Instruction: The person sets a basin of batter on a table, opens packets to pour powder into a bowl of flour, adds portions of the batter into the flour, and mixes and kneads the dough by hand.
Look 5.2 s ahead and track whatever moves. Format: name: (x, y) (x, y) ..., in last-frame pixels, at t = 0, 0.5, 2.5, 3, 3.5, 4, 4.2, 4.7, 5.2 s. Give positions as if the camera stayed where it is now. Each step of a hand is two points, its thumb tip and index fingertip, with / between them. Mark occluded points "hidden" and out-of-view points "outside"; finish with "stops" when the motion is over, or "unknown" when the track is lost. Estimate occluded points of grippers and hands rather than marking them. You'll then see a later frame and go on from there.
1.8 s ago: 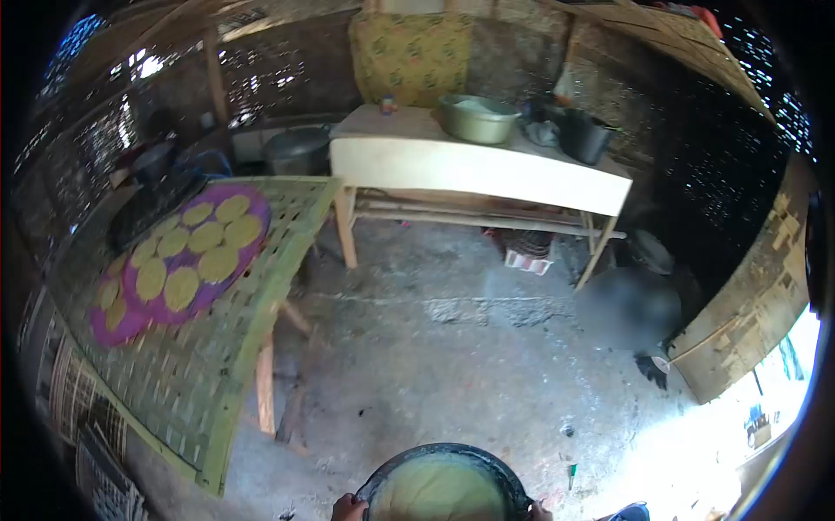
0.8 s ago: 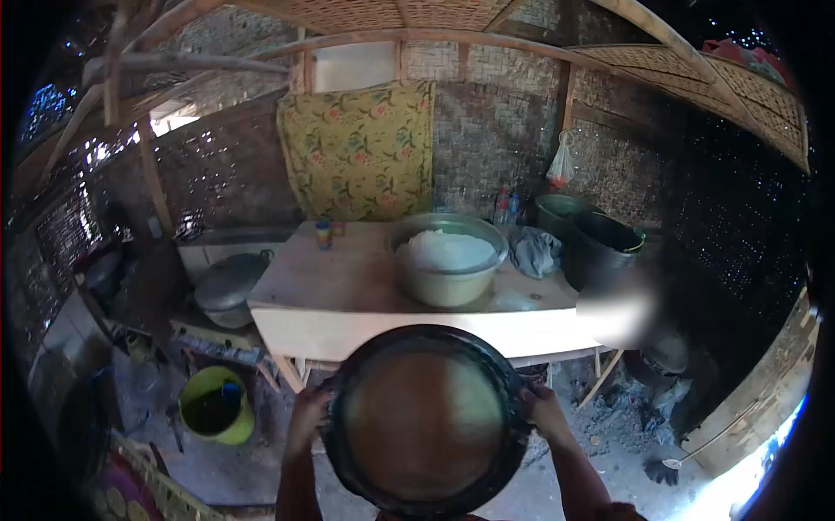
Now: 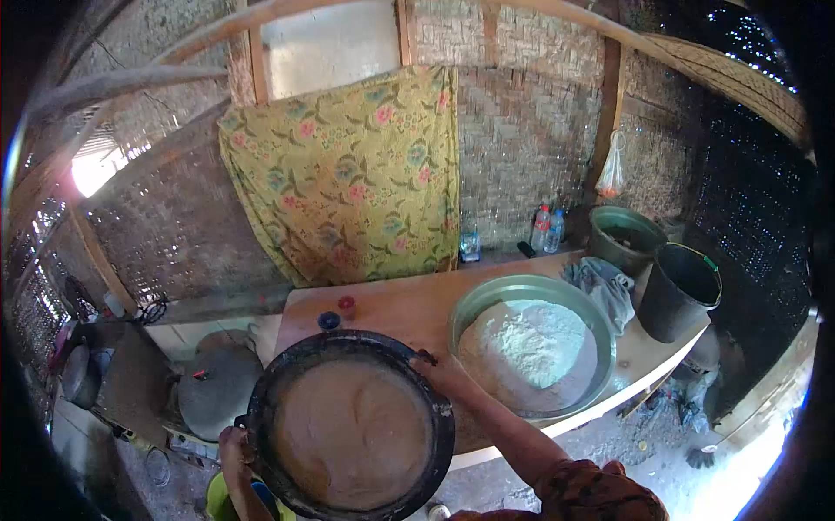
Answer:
small silver powder sachet: hidden hidden hidden (514, 231) (556, 295) (552, 284) (547, 287) (577, 294) (574, 315)
clear packet with blue edges: (470, 245) (470, 245) (467, 245) (503, 234) (549, 294) (608, 275) (603, 296) stops
left hand: (238, 431)/(240, 435) (234, 431)/(230, 427) (526, 404)/(507, 409) (553, 355)/(543, 347) (565, 308)/(560, 294) (558, 301)/(551, 296) (555, 302)/(548, 295) (578, 313)/(571, 305) (571, 330)/(567, 329)
right hand: (412, 363)/(414, 365) (485, 366)/(480, 344) (478, 244)/(481, 243) (528, 220)/(520, 218) (566, 279)/(557, 280) (624, 272)/(620, 273) (615, 293)/(616, 294) (595, 304)/(582, 306) (578, 324)/(572, 330)

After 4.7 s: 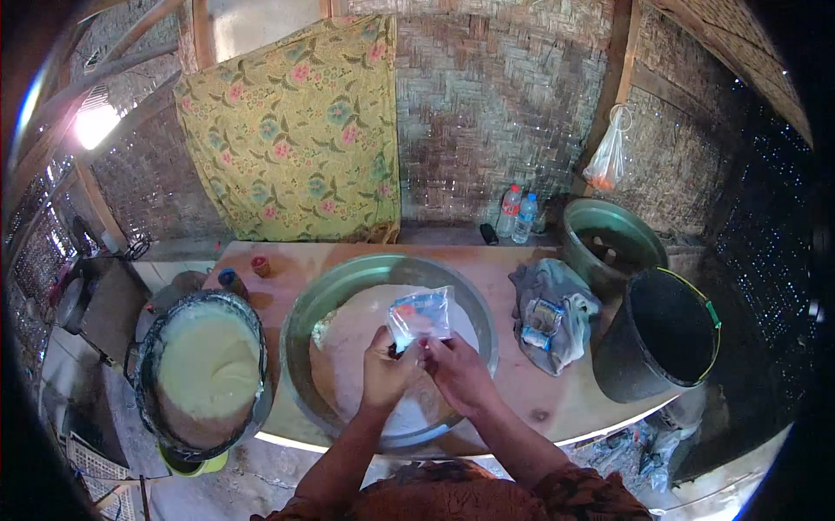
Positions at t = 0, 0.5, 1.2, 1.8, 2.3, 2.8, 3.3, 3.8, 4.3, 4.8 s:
small silver powder sachet: (421, 317) (399, 346) (387, 350) (381, 359) (369, 324) (363, 330) (353, 326) (357, 326) (394, 314) (493, 235)
left hand: (421, 343)/(416, 328) (388, 364)/(387, 360) (381, 370)/(374, 362) (371, 369)/(363, 371) (315, 370)/(300, 355) (316, 371)/(304, 358) (320, 369)/(309, 358) (323, 372)/(312, 361) (322, 373)/(312, 364) (326, 383)/(317, 379)
right hand: (432, 342)/(421, 337) (398, 360)/(397, 363) (391, 363)/(383, 363) (388, 373)/(380, 365) (396, 330)/(412, 330) (388, 328)/(400, 332) (385, 330)/(390, 325) (386, 329)/(390, 323) (423, 313)/(416, 320) (508, 251)/(503, 241)

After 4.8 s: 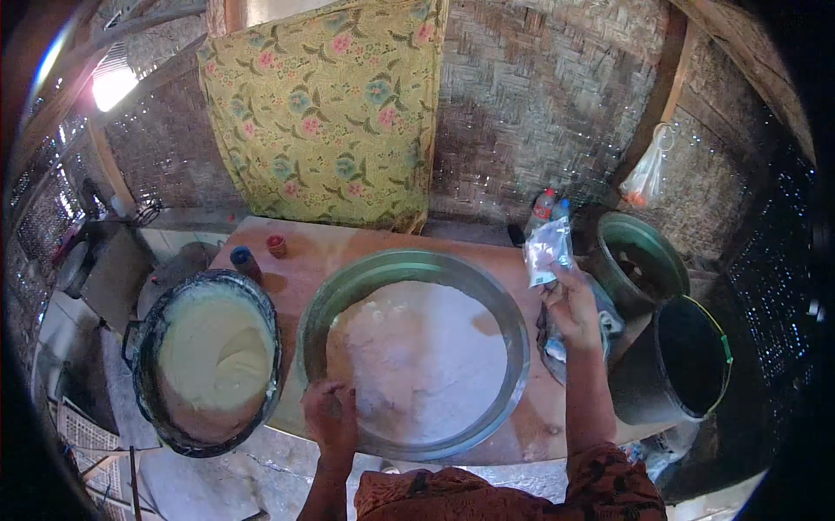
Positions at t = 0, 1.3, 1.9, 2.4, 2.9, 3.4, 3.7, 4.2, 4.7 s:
small silver powder sachet: (548, 250) (496, 224) stops
clear packet with blue edges: (565, 338) (565, 338) (565, 338) (566, 335) (413, 311) (403, 308) (410, 304) (408, 298) (403, 299)
left hand: (351, 392)/(340, 387) (351, 396)/(343, 389) (364, 390)/(350, 391) (389, 400)/(381, 384) (363, 299)/(384, 290) (385, 314)/(379, 280) (370, 304)/(371, 279) (379, 300)/(386, 285) (368, 309)/(371, 286)
right hand: (557, 267)/(552, 255) (489, 231)/(498, 228) (548, 193)/(550, 194) (580, 326)/(584, 321) (467, 333)/(455, 325) (422, 320)/(426, 313) (423, 305)/(427, 309) (428, 300)/(428, 302) (433, 312)/(437, 312)

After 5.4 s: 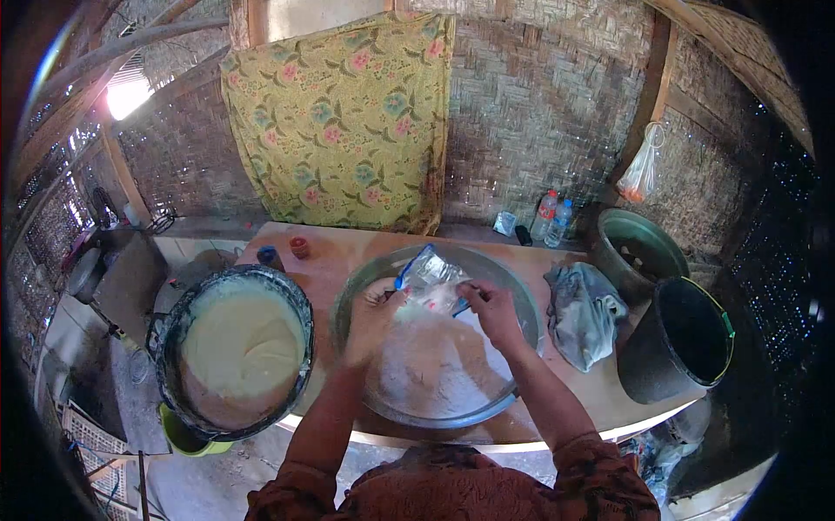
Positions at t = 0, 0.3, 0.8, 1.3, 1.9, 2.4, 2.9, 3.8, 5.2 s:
clear packet with blue edges: (432, 280) (442, 269) (437, 271) (448, 275) (433, 294) (446, 348) hidden hidden hidden
left hand: (407, 293)/(409, 289) (382, 284)/(377, 265) (376, 280)/(404, 265) (351, 305)/(374, 282) (407, 299)/(409, 288) (427, 368)/(399, 346) outside unknown
right hand: (462, 289)/(459, 289) (474, 287)/(469, 291) (461, 288)/(458, 288) (473, 305)/(467, 303) (473, 319)/(484, 296) (496, 345)/(495, 334) (624, 497)/(624, 494) outside unknown

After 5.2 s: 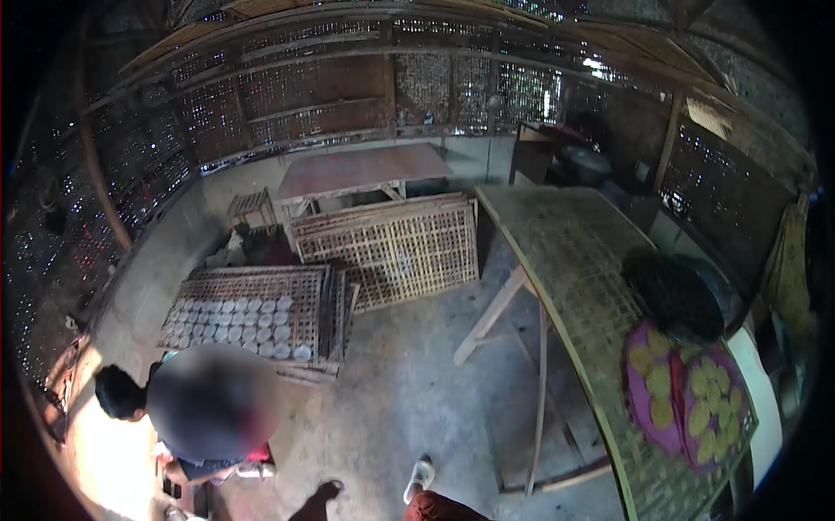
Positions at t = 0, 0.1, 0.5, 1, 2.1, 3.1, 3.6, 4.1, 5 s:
blue printed seasoning packet: hidden (428, 118) (428, 118) (428, 118) (428, 118) (428, 118) (427, 123) (426, 130) (461, 173)
left hand: (343, 482)/(342, 483) (354, 472)/(352, 475) (316, 371)/(313, 376) (354, 273)/(351, 277) (451, 171)/(440, 169) (448, 171)/(438, 170) unknown
right hand: outside (530, 501)/(530, 502) (447, 322)/(450, 322) (432, 289)/(439, 295) (525, 250)/(526, 255) (473, 147)/(475, 148) unknown

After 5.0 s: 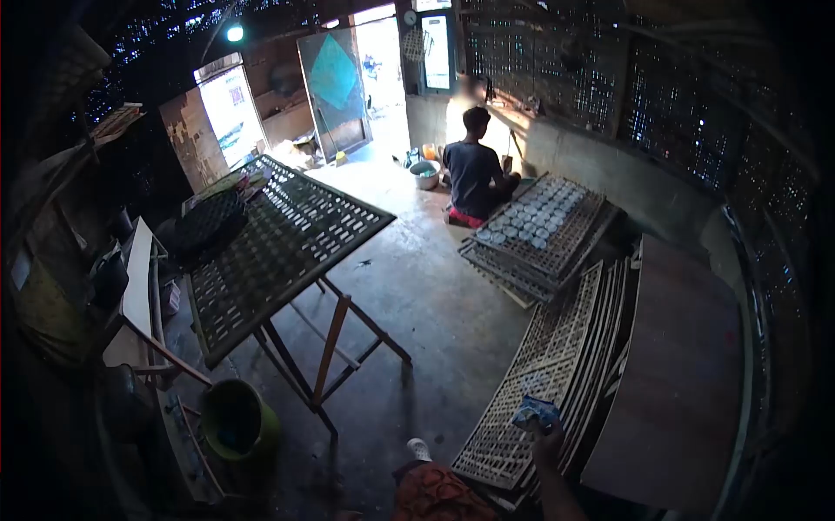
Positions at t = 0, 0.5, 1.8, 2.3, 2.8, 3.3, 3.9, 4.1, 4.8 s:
blue printed seasoning packet: (536, 414) (525, 295) (364, 146) (303, 154) (277, 154) (237, 154) (185, 170) (174, 184) (100, 228)
left hand: (361, 515)/(361, 510) (442, 356)/(441, 353) (410, 279)/(412, 287) (321, 204)/(320, 208) (273, 153)/(270, 156) (232, 155)/(234, 156) (180, 173)/(181, 174) (171, 179)/(171, 180) (126, 229)/(125, 231)
right hand: (533, 423)/(540, 418) (524, 296)/(528, 293) (365, 145)/(366, 146) (306, 153)/(307, 155) (280, 153)/(280, 156) (243, 153)/(240, 157) (189, 173)/(191, 181) (176, 192)/(177, 194) (99, 229)/(100, 230)

